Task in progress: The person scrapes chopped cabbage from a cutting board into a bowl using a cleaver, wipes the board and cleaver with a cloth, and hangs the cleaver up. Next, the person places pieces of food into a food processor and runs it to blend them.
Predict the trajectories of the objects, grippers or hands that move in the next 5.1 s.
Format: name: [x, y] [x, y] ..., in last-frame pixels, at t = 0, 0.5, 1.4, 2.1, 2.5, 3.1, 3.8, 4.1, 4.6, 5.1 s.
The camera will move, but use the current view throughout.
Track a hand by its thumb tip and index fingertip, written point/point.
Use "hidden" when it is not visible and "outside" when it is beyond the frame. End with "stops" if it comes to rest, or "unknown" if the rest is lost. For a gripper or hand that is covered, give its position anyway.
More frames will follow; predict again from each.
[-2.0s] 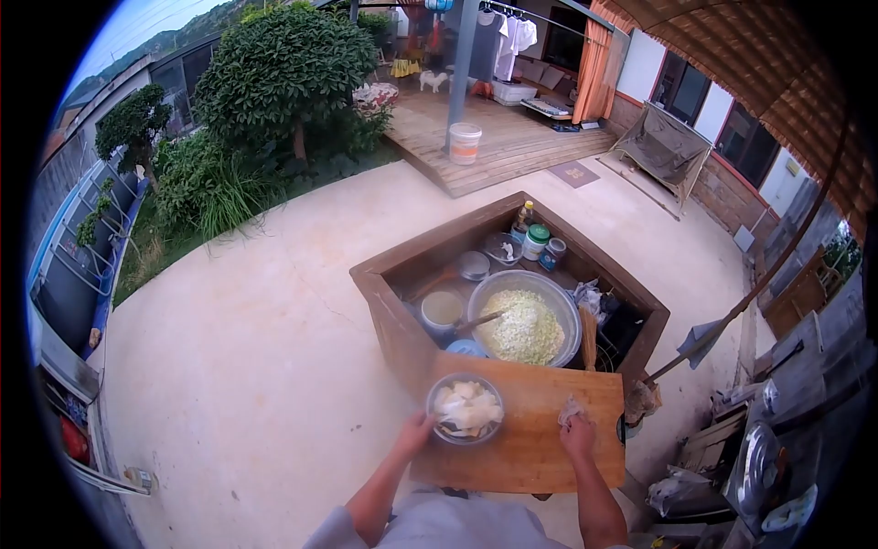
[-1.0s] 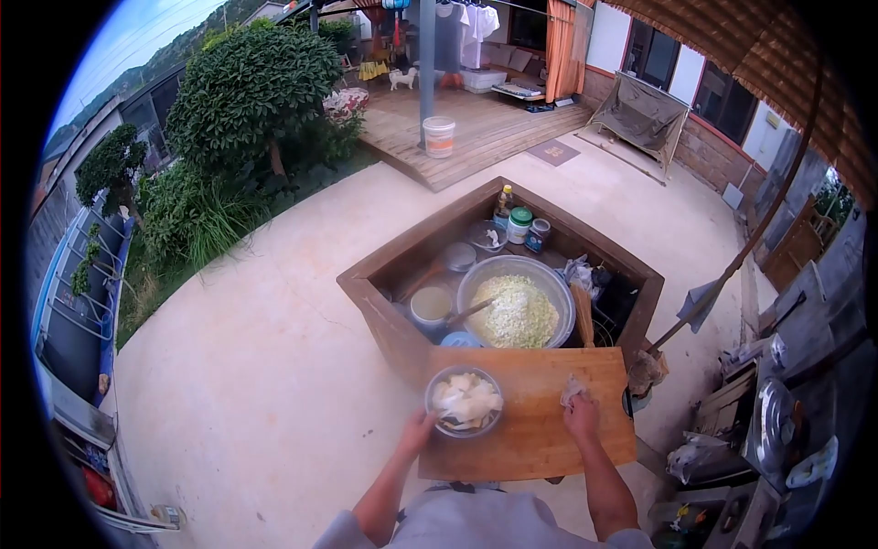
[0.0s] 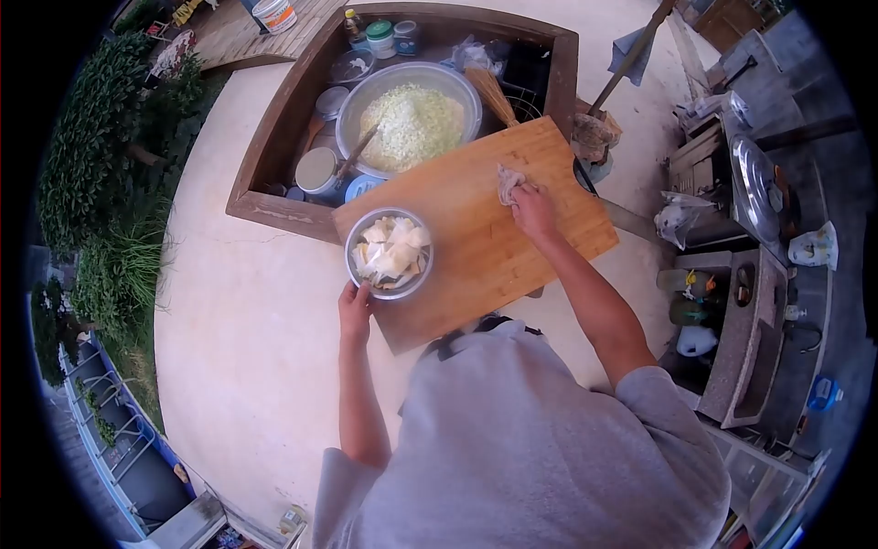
small steel bowl: [390, 253] [381, 258] [323, 331] [341, 307] [380, 259] [444, 249] [533, 480] [507, 548] outside outside
small wiping cloth: [510, 184] [509, 183] [377, 269] [442, 163] [541, 215] [540, 229] [540, 229] hidden hidden hidden
pile of cut food pieces: [391, 251] [382, 255] [323, 328] [341, 304] [381, 256] [446, 248] [534, 481] [510, 548] outside outside
left hand: [366, 282]/[372, 279] [366, 293]/[366, 283] [331, 368]/[326, 359] [344, 345]/[341, 335] [373, 297]/[371, 288] [414, 278]/[413, 258] [509, 476]/[523, 465] [497, 543]/[508, 538] outside outside
right hand: [517, 205]/[516, 197] [517, 207]/[511, 191] [390, 268]/[374, 269] [452, 181]/[435, 174] [550, 235]/[539, 215] [553, 350]/[561, 330] [385, 501]/[385, 497] [380, 528]/[379, 524] outside outside

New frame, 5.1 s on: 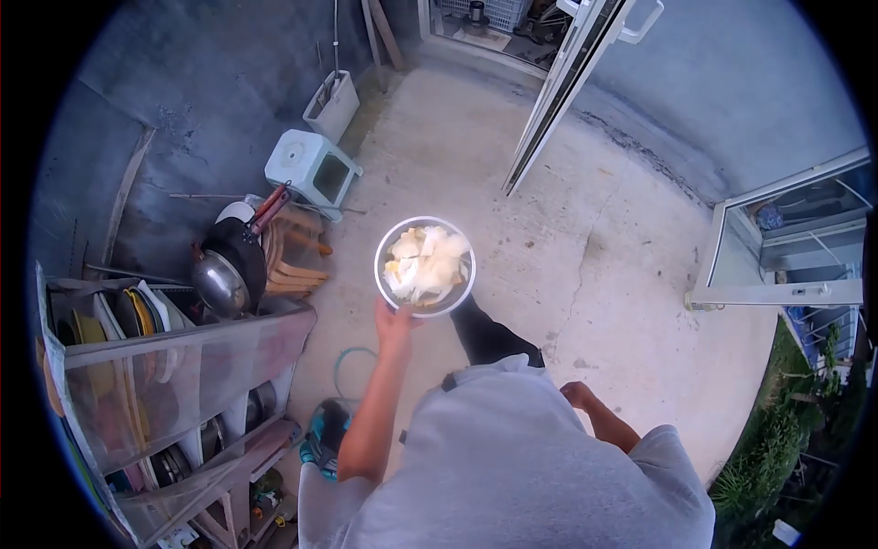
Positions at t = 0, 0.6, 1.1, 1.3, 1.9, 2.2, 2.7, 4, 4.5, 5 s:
small steel bowl: [425, 266] [385, 77] [408, 3] outside [469, 20] [473, 25] [469, 29] [472, 36] stops
food processor motor head: [476, 8] [476, 8] [476, 8] [476, 8] [476, 8] [476, 8] [472, 1] outside [482, 0] outside
pile of cut food pieces: [425, 265] [385, 76] [408, 3] outside [469, 20] [473, 25] [469, 29] [472, 36] stops
left hand: [409, 305]/[399, 286] [370, 93]/[364, 89] [392, 8]/[390, 6] [412, 2]/[408, 0] [454, 19]/[454, 19] [460, 26]/[462, 24] [456, 29]/[459, 28] [463, 32]/[466, 34] stops
right hand: [562, 393]/[557, 393] [462, 106]/[459, 105] [516, 92]/[513, 95] [520, 59]/[518, 62] [493, 14]/[494, 16] [484, 17]/[486, 16] [469, 7]/outside [492, 6]/outside [497, 25]/[494, 16] [478, 17]/[486, 18]

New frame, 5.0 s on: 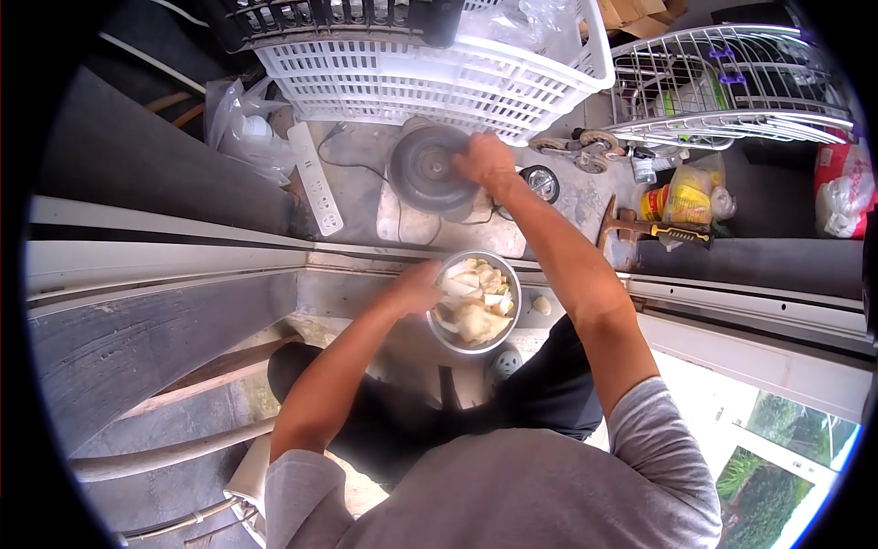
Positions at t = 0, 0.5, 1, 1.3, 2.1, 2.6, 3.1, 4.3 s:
small steel bowl: [473, 302] [475, 295] [468, 293] [467, 291] [479, 234] [383, 131] [410, 123] [423, 121]
round gray food processor lid: [435, 167] [451, 149] [603, 219] [575, 245] [570, 239] stops
pile of cut food pieces: [473, 301] [477, 294] [469, 293] [468, 290] [482, 233] [385, 130] [414, 126] [424, 130]
small pale food chunk: [542, 305] [542, 305] [542, 305] [542, 305] [499, 227] [460, 162] hidden hidden
left hand: [438, 291]/[442, 279] [440, 285]/[450, 271] [433, 281]/[441, 265] [431, 280]/[437, 266] [424, 238]/[437, 213] [355, 169]/[347, 150] [385, 164]/[367, 132] [392, 169]/[386, 120]
right hand: [452, 160]/[474, 145] [470, 143]/[487, 141] [620, 226]/[627, 228] [589, 239]/[608, 246] [515, 310]/[517, 300] [463, 170]/[469, 147] [424, 177]/[438, 127] [404, 169]/[413, 112]

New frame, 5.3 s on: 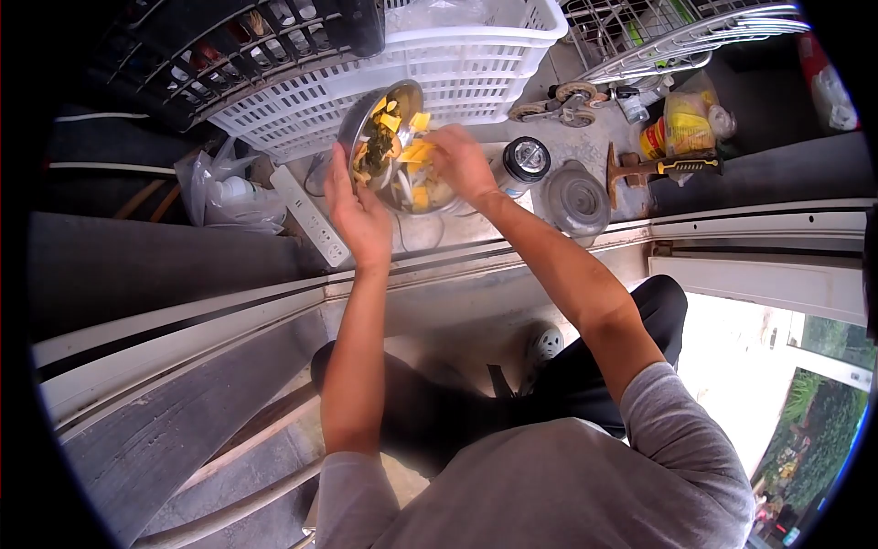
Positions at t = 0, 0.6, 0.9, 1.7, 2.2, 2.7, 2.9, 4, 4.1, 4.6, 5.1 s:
small steel bowl: [380, 133] [374, 131] [385, 128] [400, 131] [409, 133] [390, 128] [379, 129] [364, 129] [363, 129] [353, 129] [364, 130]
pile of cut food pieces: [395, 148] [375, 144] [377, 153] [394, 162] [413, 162] [419, 178] [419, 181] [405, 184] stops
left hand: [360, 189]/[336, 145] [354, 186]/[327, 149] [363, 184]/[336, 150] [366, 181]/[342, 143] [369, 179]/[352, 141] [357, 180]/[334, 143] [349, 184]/[323, 148] [337, 185]/[309, 153] [337, 186]/[309, 154] [331, 186]/[302, 156] [346, 181]/[326, 159]
right hand: [435, 153]/[427, 139] [418, 180]/[412, 153] [377, 164]/[360, 114] [408, 176]/[397, 150] [429, 193]/[420, 167] [449, 193]/[434, 179] [446, 197]/[431, 187] [423, 178]/[419, 169] [420, 167]/[417, 158] [440, 159]/[443, 156] [375, 156]/[365, 130]

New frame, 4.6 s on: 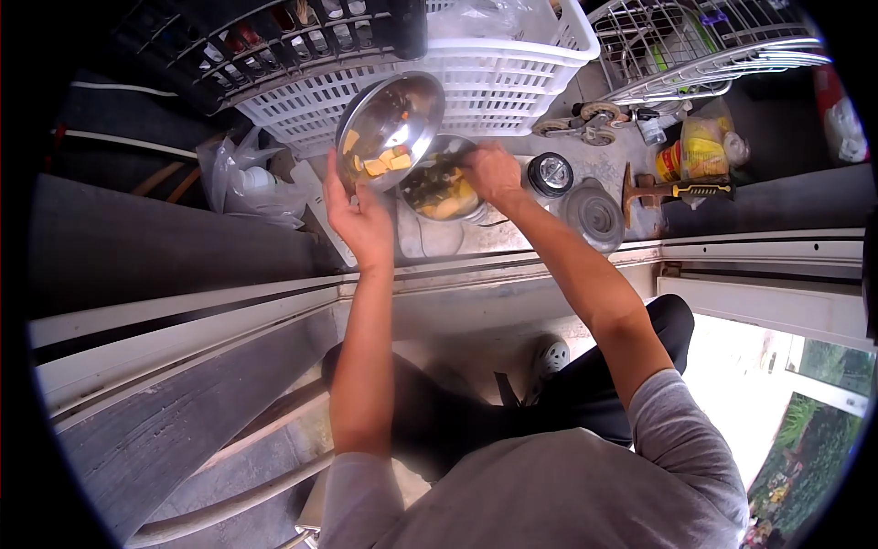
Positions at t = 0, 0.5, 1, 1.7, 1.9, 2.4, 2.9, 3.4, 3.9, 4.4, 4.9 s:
small steel bowl: [391, 130] [400, 132] [402, 131] [400, 128] [403, 129] [395, 132] [440, 209] [483, 324] stops
left hand: [362, 185]/[335, 152] [376, 182]/[357, 158] [379, 183]/[359, 156] [374, 179]/[349, 143] [376, 181]/[350, 147] [371, 187]/[344, 156] [388, 228]/[397, 208] [455, 308]/[462, 303] [460, 303]/[447, 294] [459, 217]/[458, 193] [474, 217]/[473, 197]
right hand: [466, 167]/[469, 165] [408, 160]/[401, 132] [402, 181]/[390, 172] [430, 180]/[425, 174] [432, 156]/[426, 139] [435, 185]/[430, 177] [560, 204]/[559, 195] [512, 245]/[510, 235] [470, 175]/[468, 173] [519, 172]/[523, 145] [572, 189]/[597, 172]

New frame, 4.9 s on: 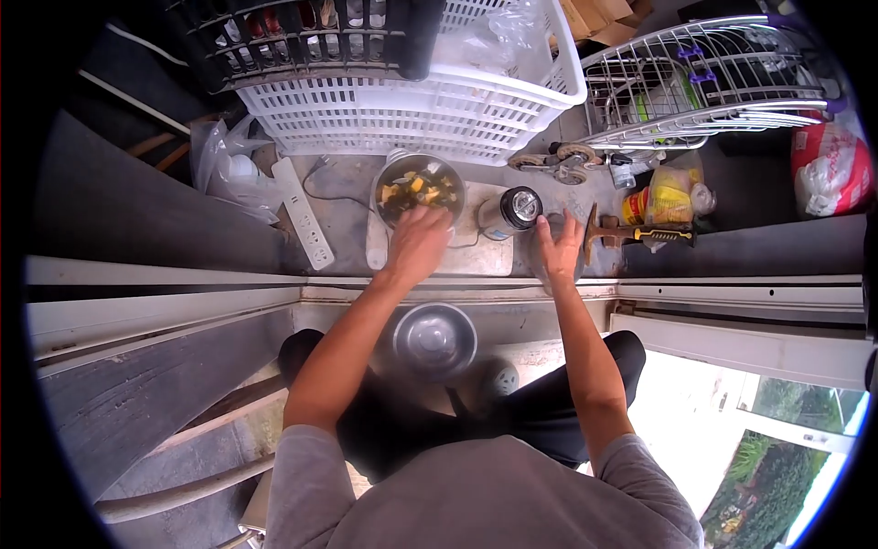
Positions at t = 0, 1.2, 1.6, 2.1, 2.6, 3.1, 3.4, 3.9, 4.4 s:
round gray food processor lid: [557, 248] [423, 192] stops
left hand: [444, 237]/[445, 219] [367, 197]/[363, 179] [399, 216]/[375, 188] [406, 217]/[373, 190] stops
right hand: [539, 222]/[564, 210] [423, 248]/[413, 212] [426, 229]/[424, 199] [438, 211]/[446, 179] [437, 216]/[448, 180] [438, 212]/[447, 180] [426, 197]/[440, 172] [425, 192]/[437, 174] [439, 193]/[440, 168]

